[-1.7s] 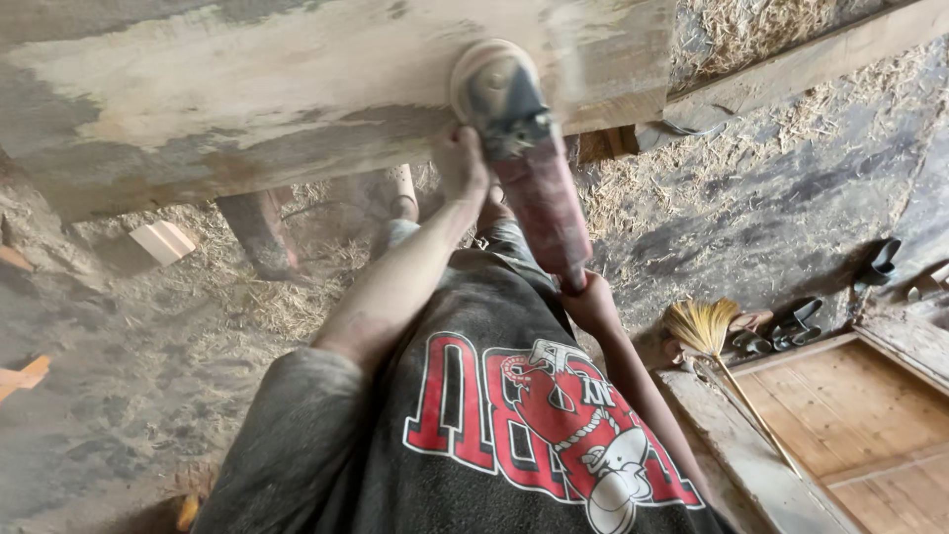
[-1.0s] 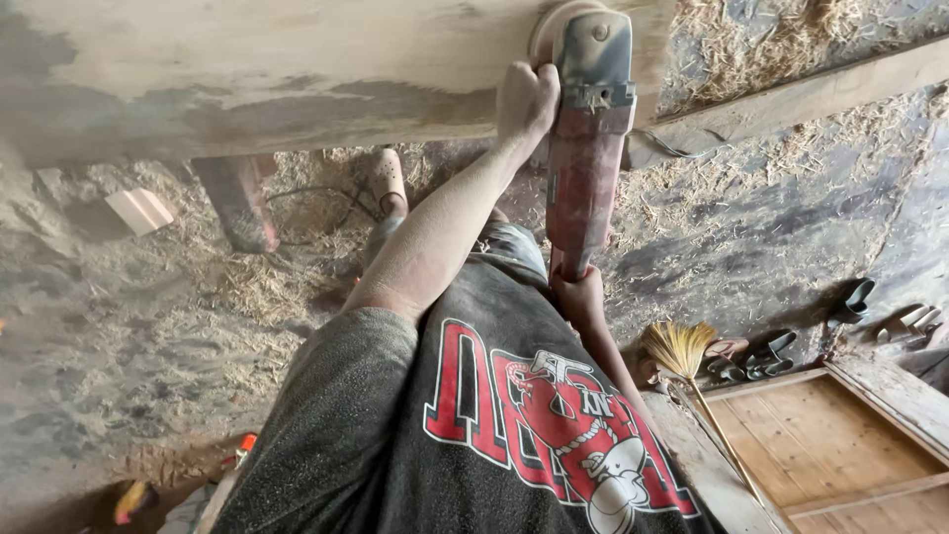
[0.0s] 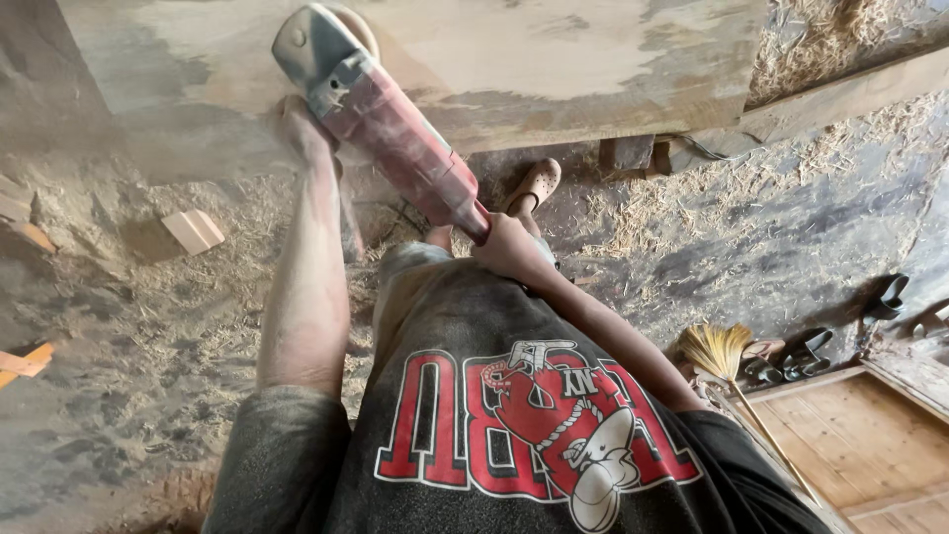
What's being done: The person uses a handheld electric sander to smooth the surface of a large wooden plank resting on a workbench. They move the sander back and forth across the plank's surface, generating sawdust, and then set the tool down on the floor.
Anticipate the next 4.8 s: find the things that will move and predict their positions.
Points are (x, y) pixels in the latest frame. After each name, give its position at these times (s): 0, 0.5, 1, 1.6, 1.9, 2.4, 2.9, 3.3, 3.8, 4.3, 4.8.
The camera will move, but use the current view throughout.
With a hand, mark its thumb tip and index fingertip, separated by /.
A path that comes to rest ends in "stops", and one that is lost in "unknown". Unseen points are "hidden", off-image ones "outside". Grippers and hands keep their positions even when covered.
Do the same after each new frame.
red electric disc sander: (385, 122) (571, 132) (492, 125) (637, 165) (703, 144) (715, 137) (648, 138) (766, 150) (772, 140) (668, 134) (737, 174)
left hand: (310, 101)/(317, 99) (511, 70)/(521, 84) (427, 84)/(435, 96) (589, 114)/(595, 124) (663, 81)/(669, 91) (673, 66)/(672, 70) (599, 77)/(606, 89) (734, 69)/(728, 77) (742, 53)/(741, 59) (623, 71)/(628, 88) (709, 104)/(711, 108)
right hand: (480, 246)/(487, 236) (576, 265)/(582, 265) (549, 249)/(550, 238) (639, 288)/(641, 288) (673, 278)/(678, 281) (677, 275)/(678, 279) (656, 276)/(659, 274) (706, 279)/(708, 283) (708, 272)/(711, 276) (676, 274)/(675, 270) (696, 299)/(699, 301)

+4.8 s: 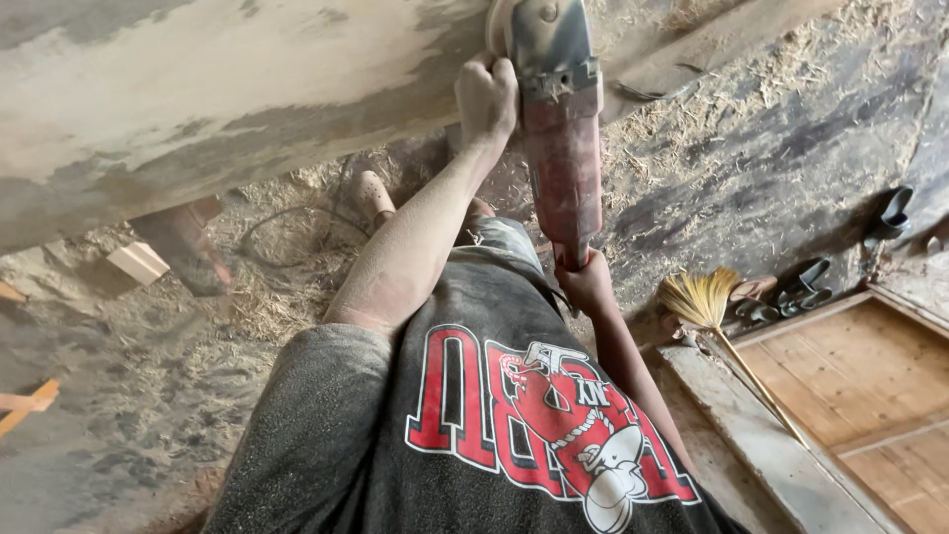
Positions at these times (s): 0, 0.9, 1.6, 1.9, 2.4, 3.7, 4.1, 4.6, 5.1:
red electric disc sander: (559, 131) (326, 155) (520, 133) (547, 119) (492, 117) (576, 128) (583, 113) (561, 53) (546, 5)
left hand: (495, 60)/(508, 64) (246, 144)/(248, 134) (450, 75)/(463, 81) (474, 57)/(488, 59) (415, 67)/(432, 78) (526, 64)/(531, 61) (533, 36)/(538, 48) outside unknown
right hand: (558, 266)/(562, 268) (439, 259)/(443, 240) (543, 261)/(547, 259) (555, 254)/(556, 259) (520, 253)/(524, 254) (568, 260)/(570, 259) (569, 246)/(573, 246) (558, 204)/(561, 206) (550, 145)/(552, 146)

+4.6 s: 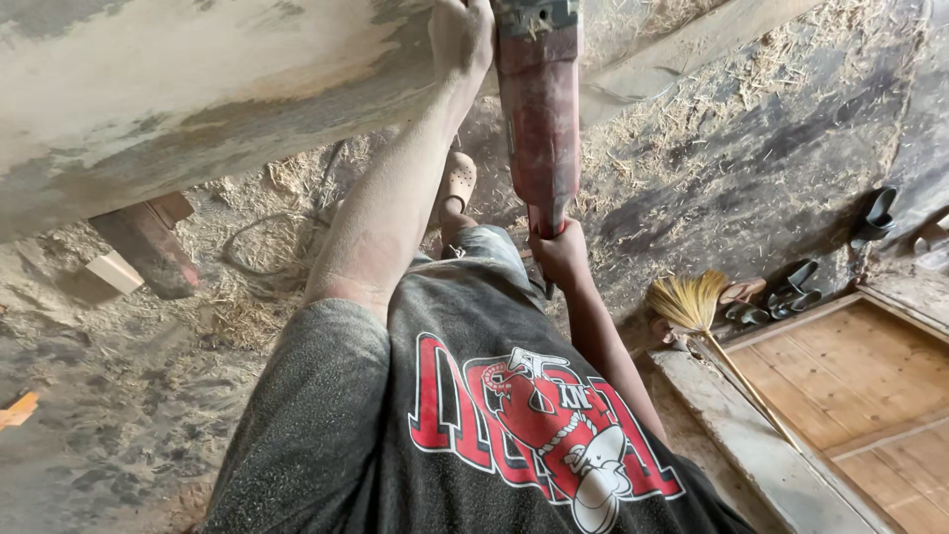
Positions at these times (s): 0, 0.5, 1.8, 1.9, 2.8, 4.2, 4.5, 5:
red electric disc sander: (538, 89) (522, 41) (458, 139) (481, 136) (520, 145) (505, 163) (552, 149) (591, 105)
right hand: (535, 238)/(539, 241) (526, 181)/(529, 183) (504, 270)/(507, 262) (511, 268)/(515, 262) (519, 271)/(523, 268) (510, 283)/(515, 281) (533, 272)/(535, 275) (546, 238)/(547, 246)

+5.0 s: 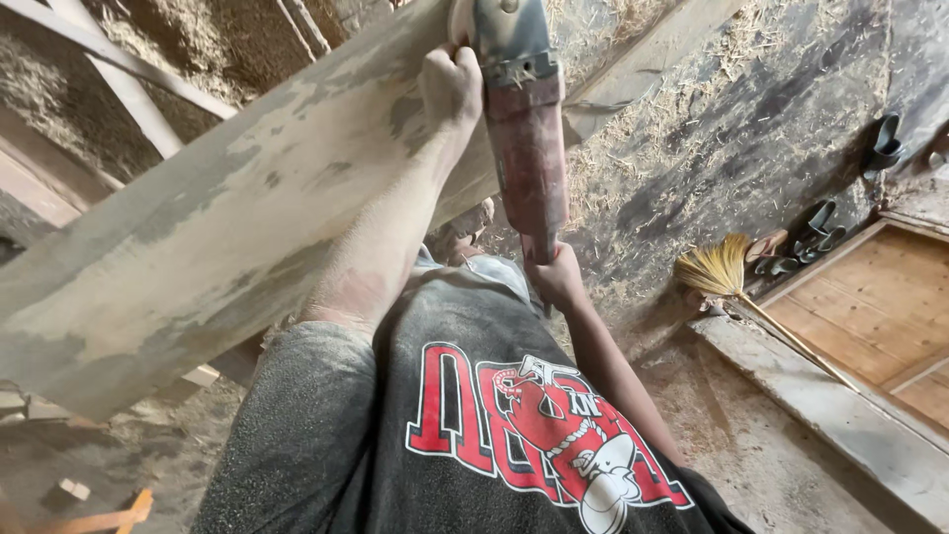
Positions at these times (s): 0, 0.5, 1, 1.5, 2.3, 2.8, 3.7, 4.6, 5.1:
red electric disc sander: (525, 122) (484, 122) (484, 236) (477, 235) (364, 282) (250, 338) (429, 242) (391, 262) (305, 315)
left hand: (461, 50)/(466, 49) (416, 49)/(414, 57) (427, 199)/(432, 197) (397, 228)/(407, 220) (286, 285)/(304, 291) (184, 345)/(191, 352) (351, 230)/(367, 234) (296, 262)/(316, 253) (234, 323)/(249, 317)
right hand: (528, 258)/(531, 266) (512, 267)/(515, 264) (513, 347)/(519, 342) (515, 333)/(522, 322) (449, 359)/(464, 357) (365, 387)/(376, 369) (499, 344)/(504, 341) (475, 348)/(483, 346) (410, 381)/(417, 363)

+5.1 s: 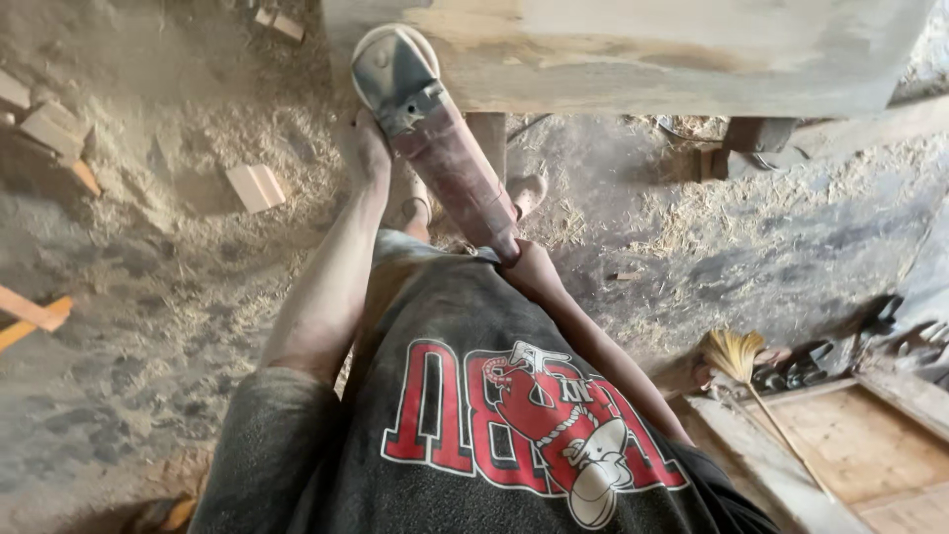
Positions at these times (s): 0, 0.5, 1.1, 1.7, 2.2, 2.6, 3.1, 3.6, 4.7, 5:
red electric disc sander: (436, 145) (503, 156) (655, 155) (512, 136) (420, 154) (434, 179) (570, 167) (531, 157) (537, 172) (442, 177)
left hand: (367, 116)/(383, 119) (448, 113)/(459, 114) (627, 83)/(624, 95) (451, 89)/(463, 95) (350, 126)/(363, 123) (369, 149)/(374, 158) (525, 113)/(534, 125) (480, 105)/(491, 111) (487, 116)/(489, 112) (380, 156)/(393, 157)
right hand: (494, 260)/(502, 249) (540, 277)/(542, 271) (607, 282)/(608, 282) (529, 270)/(536, 274) (478, 267)/(488, 262) (487, 287)/(500, 283) (553, 296)/(556, 299) (528, 284)/(531, 288) (520, 297)/(525, 301) (493, 287)/(501, 282)

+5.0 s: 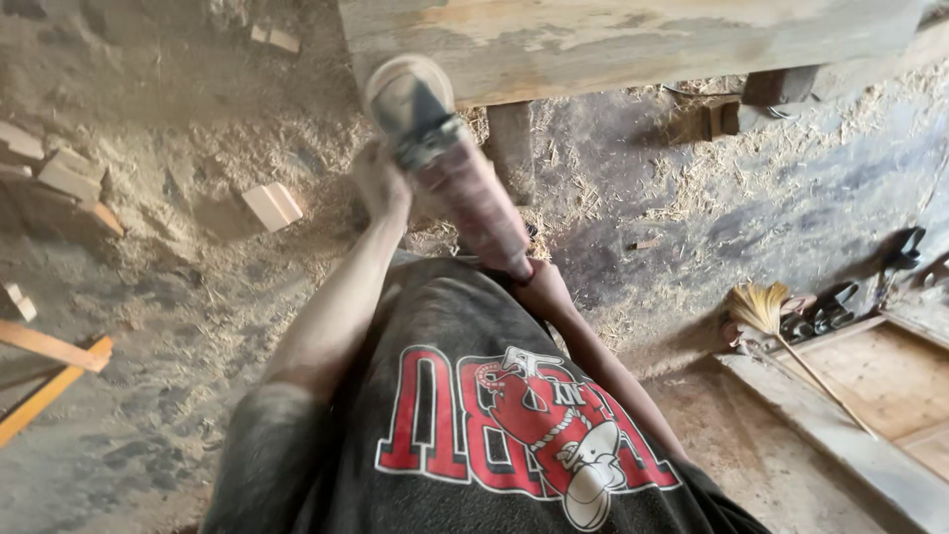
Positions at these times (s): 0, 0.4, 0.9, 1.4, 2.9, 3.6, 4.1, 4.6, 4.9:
red electric disc sander: (452, 172) (468, 191) (609, 180) (484, 142) (458, 152) (550, 141) (495, 134) (625, 132) (558, 102)
left hand: (389, 155)/(402, 154) (406, 174)/(412, 176) (584, 107)/(583, 111) (423, 106)/(430, 107) (391, 122)/(403, 125) (510, 78)/(512, 98) (433, 90)/(444, 98) (598, 47)/(596, 55) (509, 31)/(509, 57)
right hand: (509, 282)/(517, 277) (518, 299)/(526, 291) (557, 300)/(558, 302) (515, 264)/(519, 261) (508, 264)/(519, 262) (535, 267)/(538, 266) (527, 262)/(532, 257) (573, 260)/(574, 263) (545, 240)/(545, 246)

